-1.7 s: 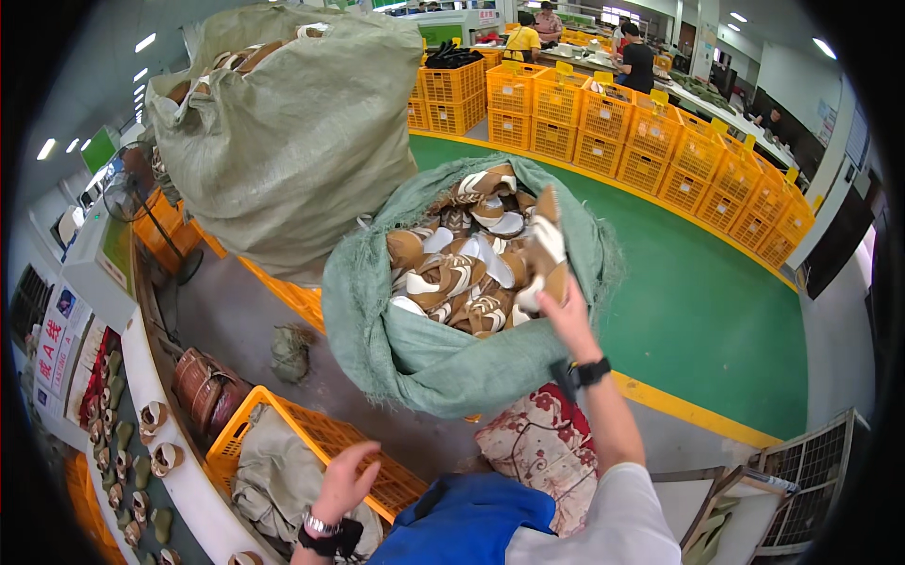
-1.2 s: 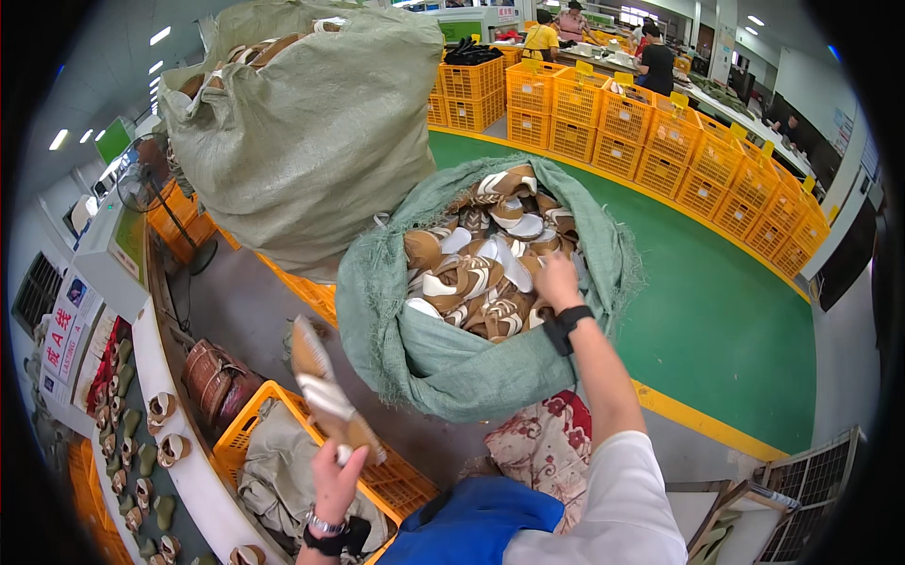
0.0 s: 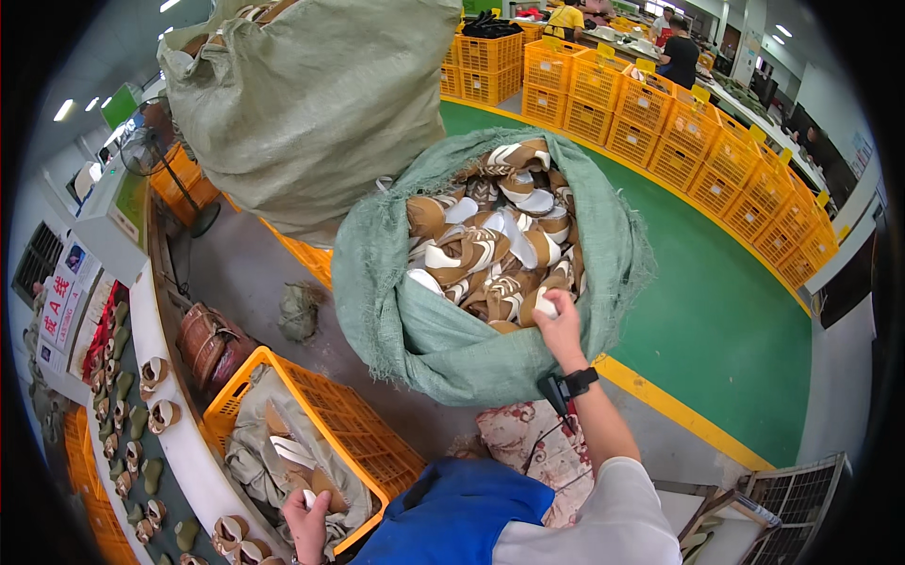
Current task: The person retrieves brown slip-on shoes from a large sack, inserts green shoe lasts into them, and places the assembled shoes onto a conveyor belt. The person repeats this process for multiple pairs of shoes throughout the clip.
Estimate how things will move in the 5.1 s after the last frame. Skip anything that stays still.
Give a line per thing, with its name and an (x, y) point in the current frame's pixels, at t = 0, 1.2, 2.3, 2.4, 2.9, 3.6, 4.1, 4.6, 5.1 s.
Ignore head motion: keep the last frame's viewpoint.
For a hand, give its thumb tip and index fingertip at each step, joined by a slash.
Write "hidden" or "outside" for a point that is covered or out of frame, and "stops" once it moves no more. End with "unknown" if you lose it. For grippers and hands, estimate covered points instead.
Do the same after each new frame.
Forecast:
brown sneaker with white stripes: (300, 459) (321, 449) (332, 440) (341, 440) (347, 459) (209, 545) hidden hidden hidden
brown sneaker with white stripes: (430, 284) (430, 284) (430, 284) (430, 284) (422, 297) outside hidden hidden hidden
left hand: (324, 493)/(318, 504) (345, 494)/(334, 502) (357, 472)/(335, 480) (365, 472)/(342, 479) (351, 462)/(326, 444) outside unknown
right hand: (530, 313)/(545, 291) (503, 365)/(514, 345) (402, 362)/(405, 358) (410, 361)/(412, 347) (416, 309)/(414, 261) (322, 472)/(293, 463) (335, 551)/(326, 554) (320, 436)/(316, 430) (523, 209)/(524, 224)

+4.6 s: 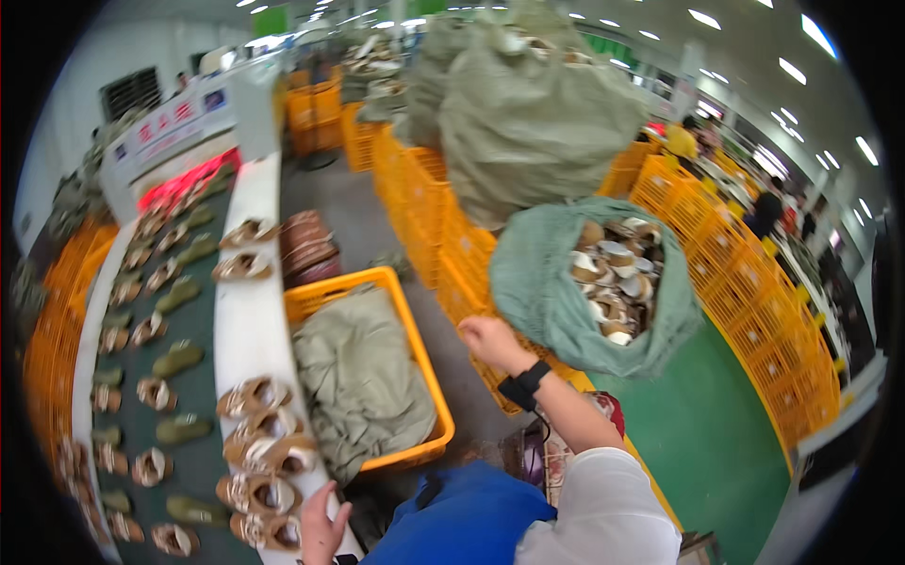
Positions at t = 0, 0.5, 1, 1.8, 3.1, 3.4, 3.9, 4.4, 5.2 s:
brown sneaker with white stripes: hidden (638, 279) (572, 263) (437, 363) (478, 353) (463, 358) (430, 362) (462, 354) (466, 367)
brown sneaker with white stripes: hidden hidden hidden (607, 240) (538, 306) (487, 340) (458, 354) (484, 326) (489, 346)
brown sneaker with white stripes: hidden hidden hidden hidden (612, 267) (612, 267) (611, 282) (525, 321) (510, 335)
left hand: (346, 508)/(329, 486) (392, 447)/(383, 424) (466, 362)/(440, 330) (430, 383)/(420, 361) (481, 352)/(467, 326) (469, 377)/(455, 354) (440, 386)/(427, 362) (472, 367)/(454, 349) (492, 388)/(455, 369)
right hand: (469, 332)/(464, 329) (630, 266)/(623, 279) (545, 317)/(549, 314) (628, 229)/(626, 235) (522, 376)/(521, 372) (521, 339)/(514, 338) (584, 323)/(593, 319) (525, 384)/(539, 373) (511, 413)/(516, 399)

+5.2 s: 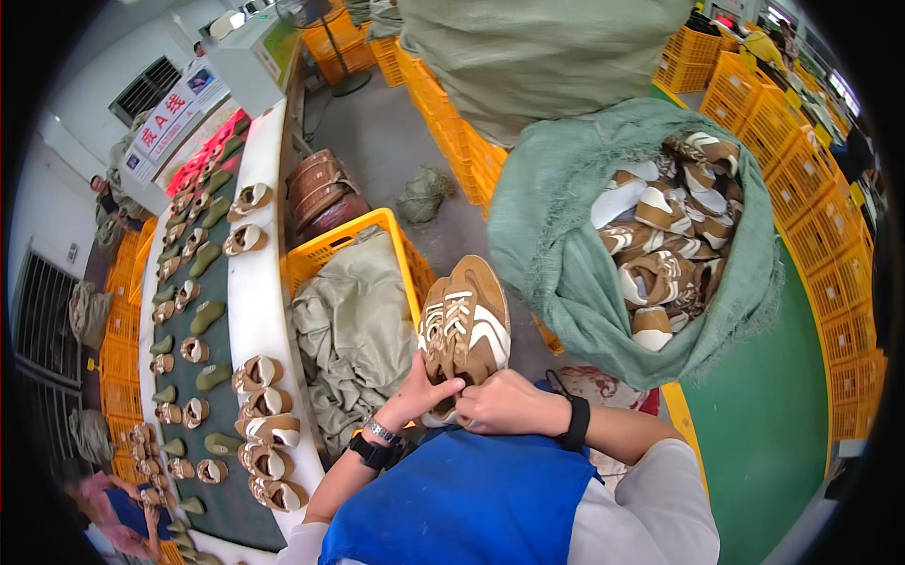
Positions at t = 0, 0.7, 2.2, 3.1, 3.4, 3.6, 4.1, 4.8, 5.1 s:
brown sneaker with white stripes: (434, 353) (383, 348) (339, 422) outside outside outside outside outside outside
brown sneaker with white stripes: (447, 339) (397, 338) (319, 412) (287, 564) stops
brown sneaker with white stripes: (478, 325) (406, 353) (340, 388) (272, 534) stops
brown sneaker with white stripes: (651, 326) (653, 320) (534, 186) (271, 509) (258, 522) stops
green shoe last: hidden hidden outside outside outside outside (235, 519) (233, 509) (218, 522)
left hand: (460, 384)/(431, 347) (387, 372)/(382, 346) (358, 440)/(330, 425) outside outside outside outside outside outside
right hand: (469, 426)/(477, 410) (634, 343)/(653, 312) (587, 206)/(608, 181) (303, 501)/(282, 484) outside outside (231, 515)/(243, 517) (250, 500)/(245, 496) (280, 553)/(273, 551)

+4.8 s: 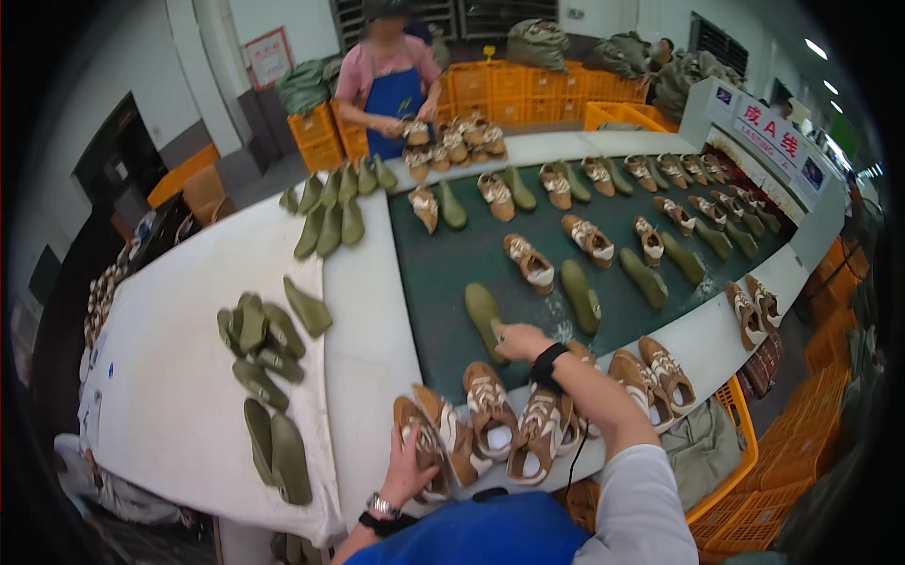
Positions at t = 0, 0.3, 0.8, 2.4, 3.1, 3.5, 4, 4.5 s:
brown sneaker with white stripes: (419, 445) (405, 435) (436, 409) (415, 419) (466, 290) (476, 283) stops
green shoe last: (486, 321) (504, 327) stops
green shoe last: (290, 458) (290, 458) (290, 458) (290, 458) (292, 456) (295, 459) (369, 385) (431, 327)
left hand: (429, 462)/(416, 431) (394, 447)/(376, 413) (423, 439)/(414, 404) (406, 428)/(388, 396) (298, 479)/(276, 460) (309, 487)/(283, 460) (365, 394)/(355, 374) (438, 341)/(434, 333)
right hand: (502, 346)/(498, 330) (479, 439)/(468, 416) (458, 438)/(453, 414) (436, 493)/(435, 471) (478, 302)/(476, 293) (506, 302)/(498, 293) (616, 434)/(615, 421) (612, 494)/(614, 482)

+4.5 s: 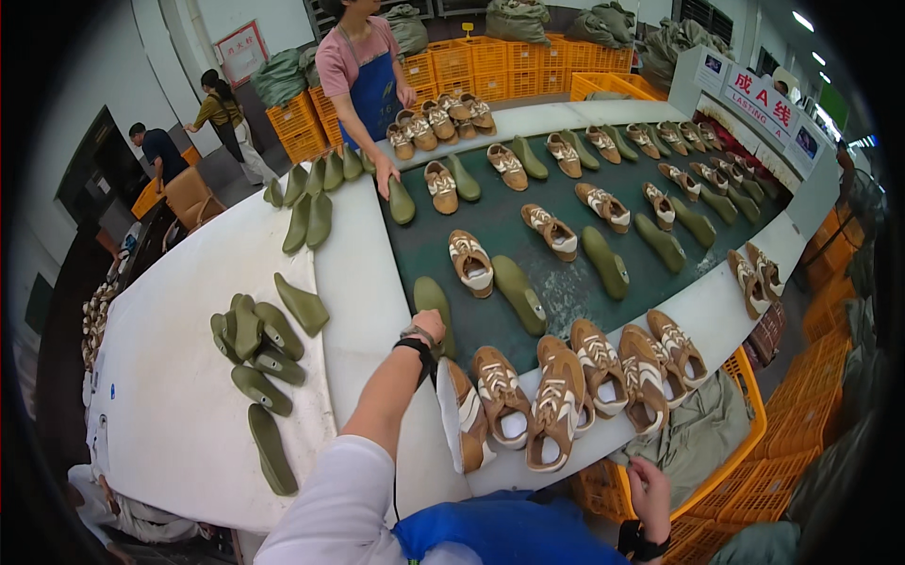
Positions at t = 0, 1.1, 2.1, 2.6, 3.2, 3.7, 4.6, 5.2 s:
brown sneaker with white stripes: (462, 415) (463, 414) (468, 432) (468, 431) (483, 446) (466, 443) (421, 440) (432, 299)
green shoe last: (433, 314) (458, 330) stops
left hand: (441, 327)/(436, 318) (464, 455)/(445, 424) (445, 455)/(444, 442) (448, 462)/(450, 446) (459, 468)/(462, 455) (455, 467)/(466, 453) (422, 445)/(400, 414) (287, 461)/(270, 453)
right hand: (633, 474)/(634, 462) (483, 450)/(474, 425) (489, 457)/(471, 449) (488, 456)/(481, 441) (489, 451)/(484, 432) (486, 464)/(495, 437) (458, 495)/(449, 473) (444, 312)/(442, 299)

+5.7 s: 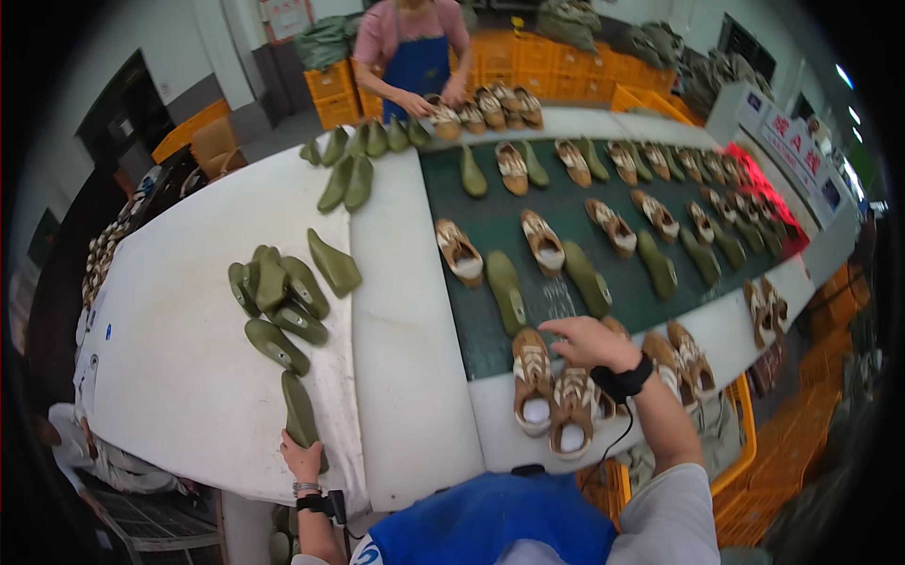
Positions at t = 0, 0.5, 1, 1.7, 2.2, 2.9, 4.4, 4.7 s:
brown sneaker with white stripes: (532, 380) (532, 380) (489, 377) (502, 424) (508, 429) (501, 436) (440, 406) (440, 406)
brown sneaker with white stripes: (571, 407) (573, 407) (561, 419) (544, 405) (544, 405) (544, 405) (525, 416) (530, 411)
green shoe last: (301, 420) (373, 415) (365, 427) stops
left hand: (317, 445)/(282, 428) (376, 424)/(361, 396) (479, 424)/(478, 409) (500, 446)/(492, 416) (486, 434)/(492, 410) (490, 444)/(486, 431) (479, 425)/(477, 398) (526, 426)/(522, 399)
right hand: (555, 348)/(542, 327) (570, 434)/(579, 404) (572, 439)/(572, 418) (520, 434)/(513, 418) (525, 433)/(524, 420) (526, 455)/(508, 454) (535, 434)/(535, 402) (548, 422)/(549, 399)

